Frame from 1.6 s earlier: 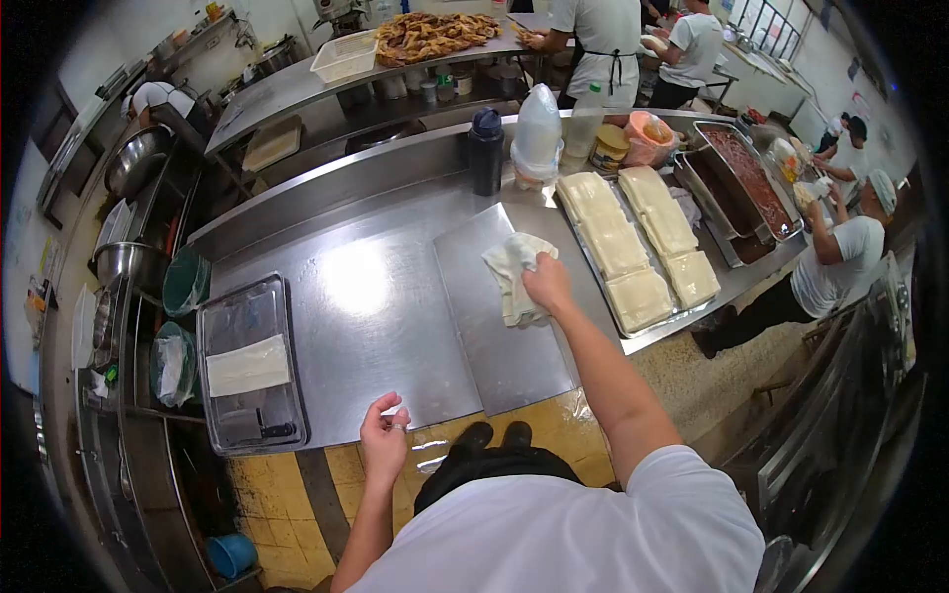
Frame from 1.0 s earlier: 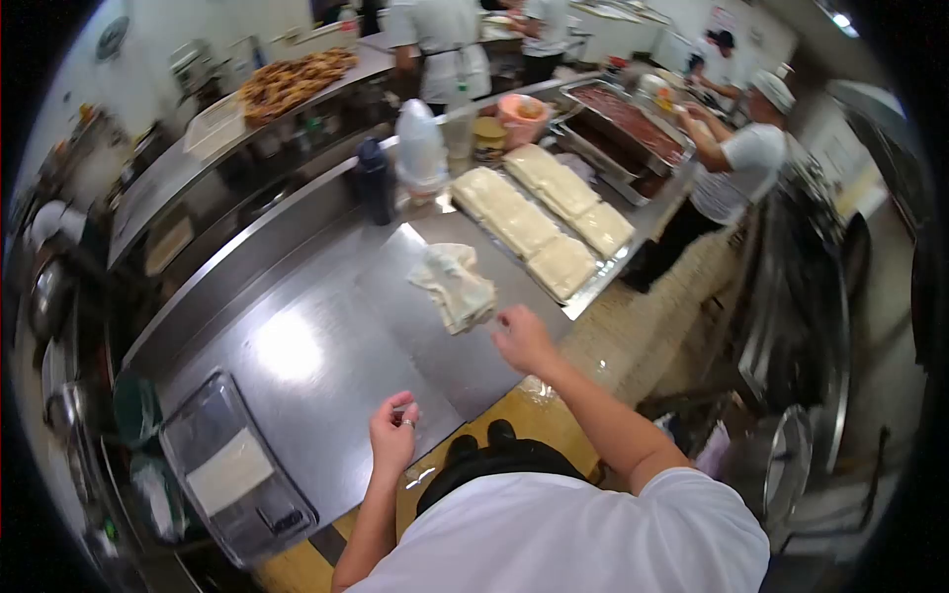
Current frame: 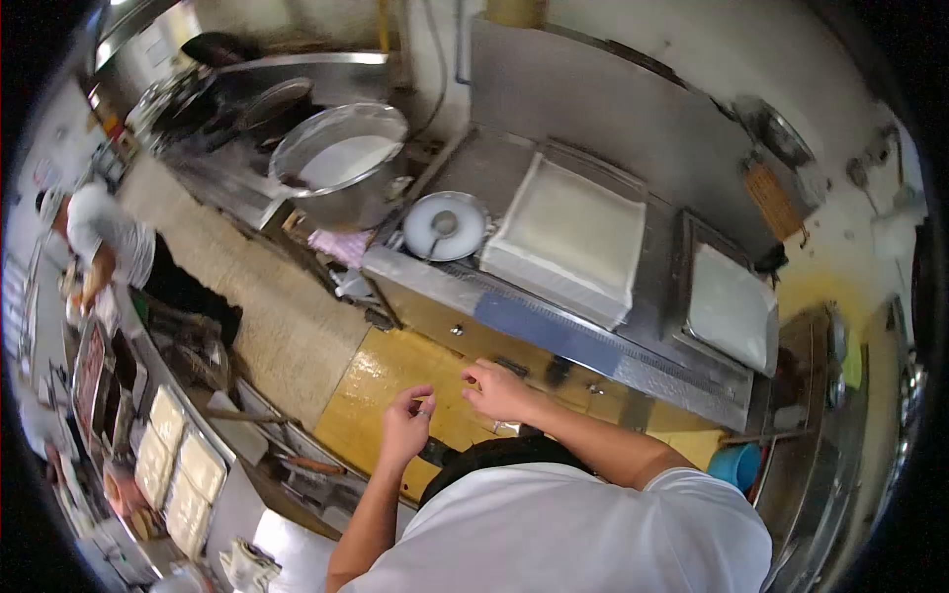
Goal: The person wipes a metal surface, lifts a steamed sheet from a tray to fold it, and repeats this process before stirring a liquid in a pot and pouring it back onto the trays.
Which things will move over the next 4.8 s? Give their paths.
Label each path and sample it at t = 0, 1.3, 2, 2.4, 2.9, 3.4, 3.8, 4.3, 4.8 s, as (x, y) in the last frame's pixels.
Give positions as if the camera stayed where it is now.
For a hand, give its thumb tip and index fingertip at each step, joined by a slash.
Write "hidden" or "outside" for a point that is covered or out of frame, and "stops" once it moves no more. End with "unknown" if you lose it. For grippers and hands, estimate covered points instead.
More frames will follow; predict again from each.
left hand: (432, 400)/(429, 391) (601, 386)/(604, 353) (637, 414)/(644, 379) (687, 425)/(697, 397) (686, 421)/(697, 393) (630, 410)/(629, 394) (578, 386)/(578, 368) (618, 354)/(619, 335) (614, 262)/(608, 248)
right hand: (465, 392)/(467, 379) (654, 394)/(663, 368) (661, 405)/(671, 376) (732, 430)/(748, 410) (710, 413)/(720, 392) (650, 401)/(657, 372) (621, 390)/(623, 358) (679, 326)/(696, 307) (664, 272)/(669, 260)

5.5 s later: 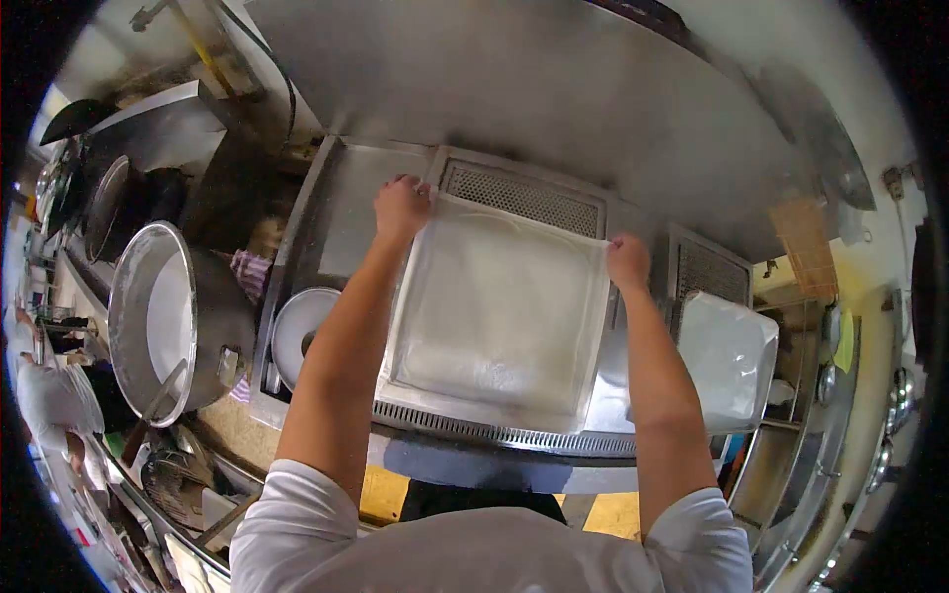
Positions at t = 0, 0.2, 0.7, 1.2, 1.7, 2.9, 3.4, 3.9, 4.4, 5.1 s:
white steaming cloth with rice sheet: (498, 311) (500, 310) (503, 310) (503, 444) outside outside outside outside outside outside
left hand: (423, 191)/(417, 182) (431, 189)/(426, 184) (421, 188)/(421, 187) (282, 405)/(276, 408) outside unknown
right hand: (611, 243)/(614, 241) (615, 245)/(616, 244) (624, 249)/(624, 245) (709, 404)/(711, 400) outside unknown

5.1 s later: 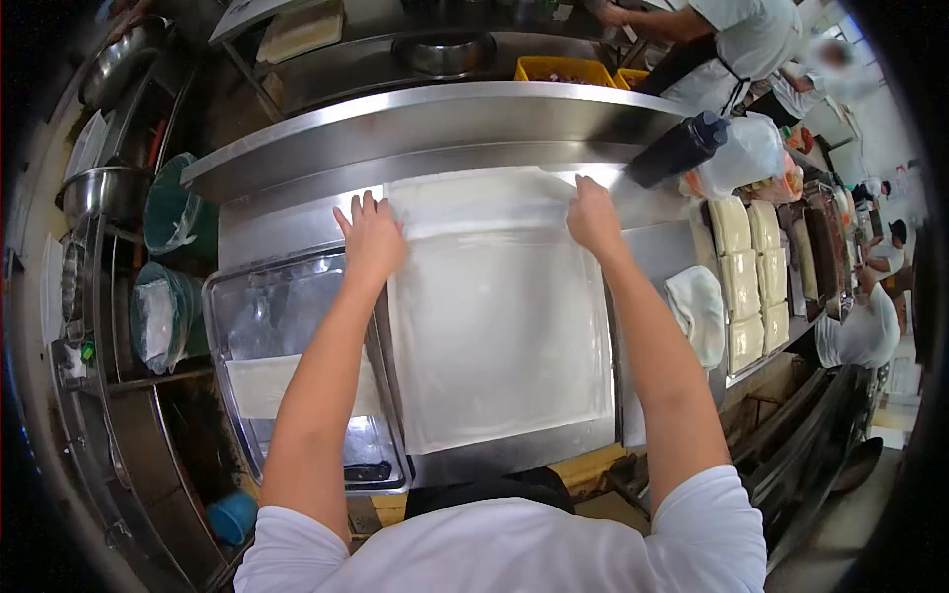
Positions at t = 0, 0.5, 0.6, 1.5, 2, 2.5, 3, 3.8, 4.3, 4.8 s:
white steaming cloth with rice sheet: (497, 311) (506, 342) (507, 352) (500, 353) (511, 357) (507, 360) (517, 377) (523, 420) stops
left hand: (400, 225)/(383, 203) (388, 283)/(382, 278) (395, 324)/(393, 315) (432, 337)/(435, 332) (438, 390)/(441, 392) (442, 376)/(442, 376) (457, 433)/(459, 435) (568, 544)/(581, 537) outside outside
right hand: (571, 199)/(579, 179) (614, 261)/(613, 259) (612, 298)/(609, 293) (517, 365)/(531, 314) (587, 367)/(585, 340) (553, 286)/(585, 238) (602, 387)/(600, 379) (595, 549)/(603, 537) outside outside

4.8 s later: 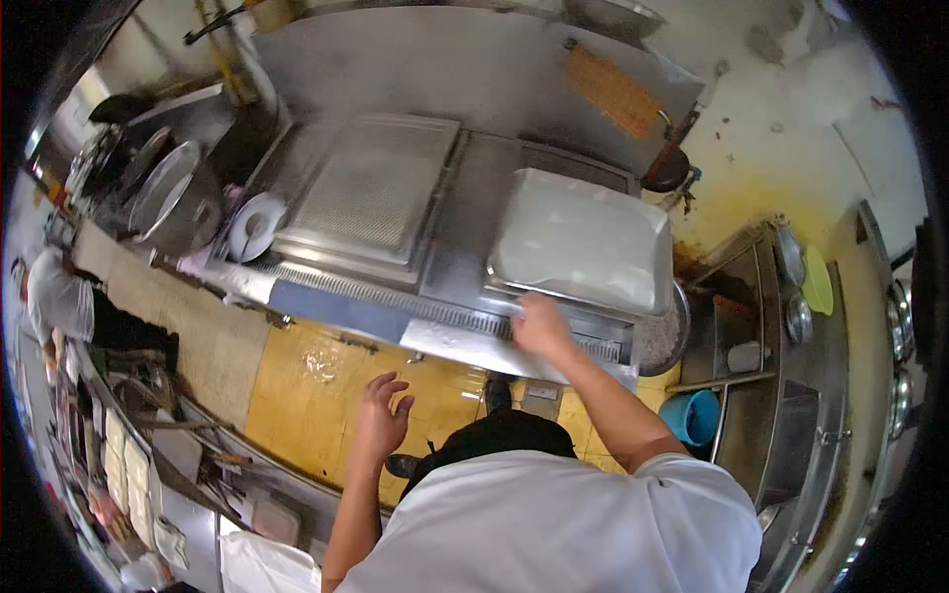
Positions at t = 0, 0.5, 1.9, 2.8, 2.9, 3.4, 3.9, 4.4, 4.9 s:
wet white steaming cloth: (581, 240) (581, 240) (604, 244) (557, 93) (491, 77) (246, 123) (228, 150) (332, 237) (354, 211)
left hand: (409, 401)/(403, 389) (538, 249)/(544, 237) (543, 212)/(548, 202) (378, 4)/(375, 19) (313, 4)/(318, 21) (154, 85)/(163, 82) (159, 114)/(165, 104) (276, 196)/(277, 195) (307, 149)/(306, 150)
right hand: (517, 317)/(522, 303) (641, 260)/(646, 254) (678, 217)/(677, 216) (778, 63)/(771, 70) (746, 37)/(740, 44) outside/(415, 6) (309, 61)/(326, 72) (412, 212)/(416, 212) (442, 171)/(449, 174)

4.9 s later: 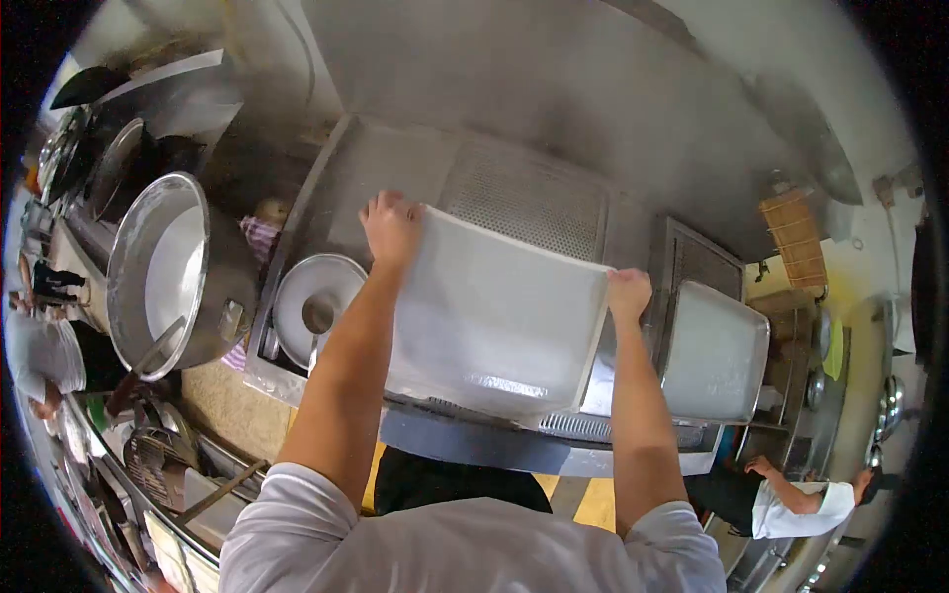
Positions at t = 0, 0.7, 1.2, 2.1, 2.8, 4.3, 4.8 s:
wet white steaming cloth: (497, 314) (503, 290) (485, 281) (496, 278) (512, 292) (483, 314) (496, 296)
left hand: (418, 210)/(416, 210) (440, 161)/(434, 149) (425, 179)/(431, 158) (414, 246)/(422, 230) (431, 361)/(433, 342) (343, 490)/(341, 479) (390, 473)/(385, 457)
right hand: (613, 273)/(619, 276) (618, 227)/(624, 225) (495, 209)/(507, 194) (409, 334)/(410, 325) (603, 296)/(605, 290) (409, 341)/(414, 350) (572, 373)/(577, 367)

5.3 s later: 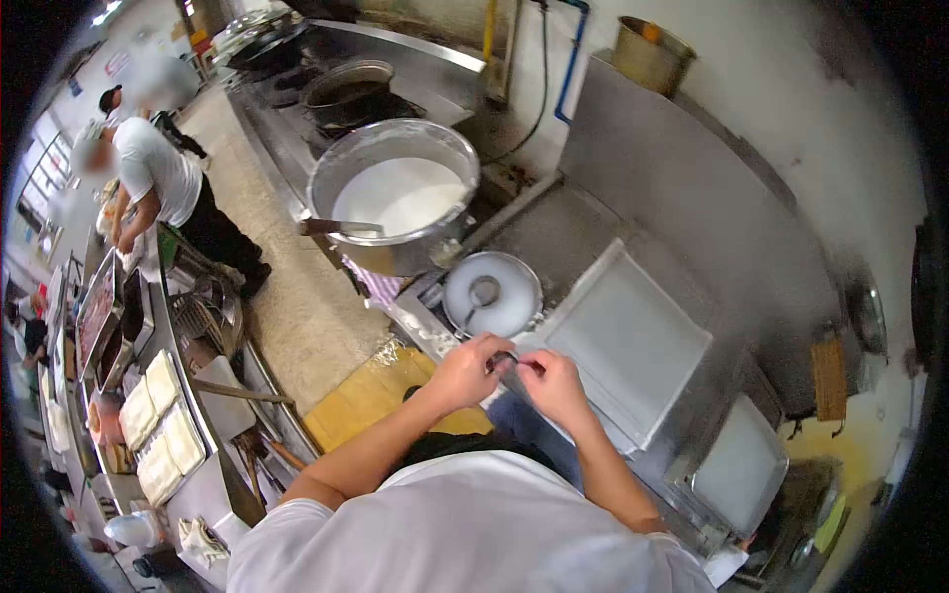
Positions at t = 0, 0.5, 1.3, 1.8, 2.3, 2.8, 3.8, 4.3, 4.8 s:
large wooden-handled ladle: (348, 228) (348, 228) (448, 221) (417, 230) (459, 216) (440, 217) (428, 219) (437, 203) (477, 191)
left hand: (505, 365)/(510, 348) (255, 220)/(252, 209) (341, 236)/(341, 228) (342, 233)/(338, 226) (342, 235)/(338, 228) (342, 235)/(338, 229) (345, 235)/(342, 228) (468, 262)/(476, 234) (453, 169)/(464, 164)
right hand: (522, 368)/(526, 363) (287, 230)/(270, 213) (415, 214)/(420, 213) (397, 246)/(396, 228) (421, 197)/(438, 194) (418, 242)/(425, 223) (428, 233)/(434, 252) (473, 282)/(479, 264) (487, 289)/(497, 284)

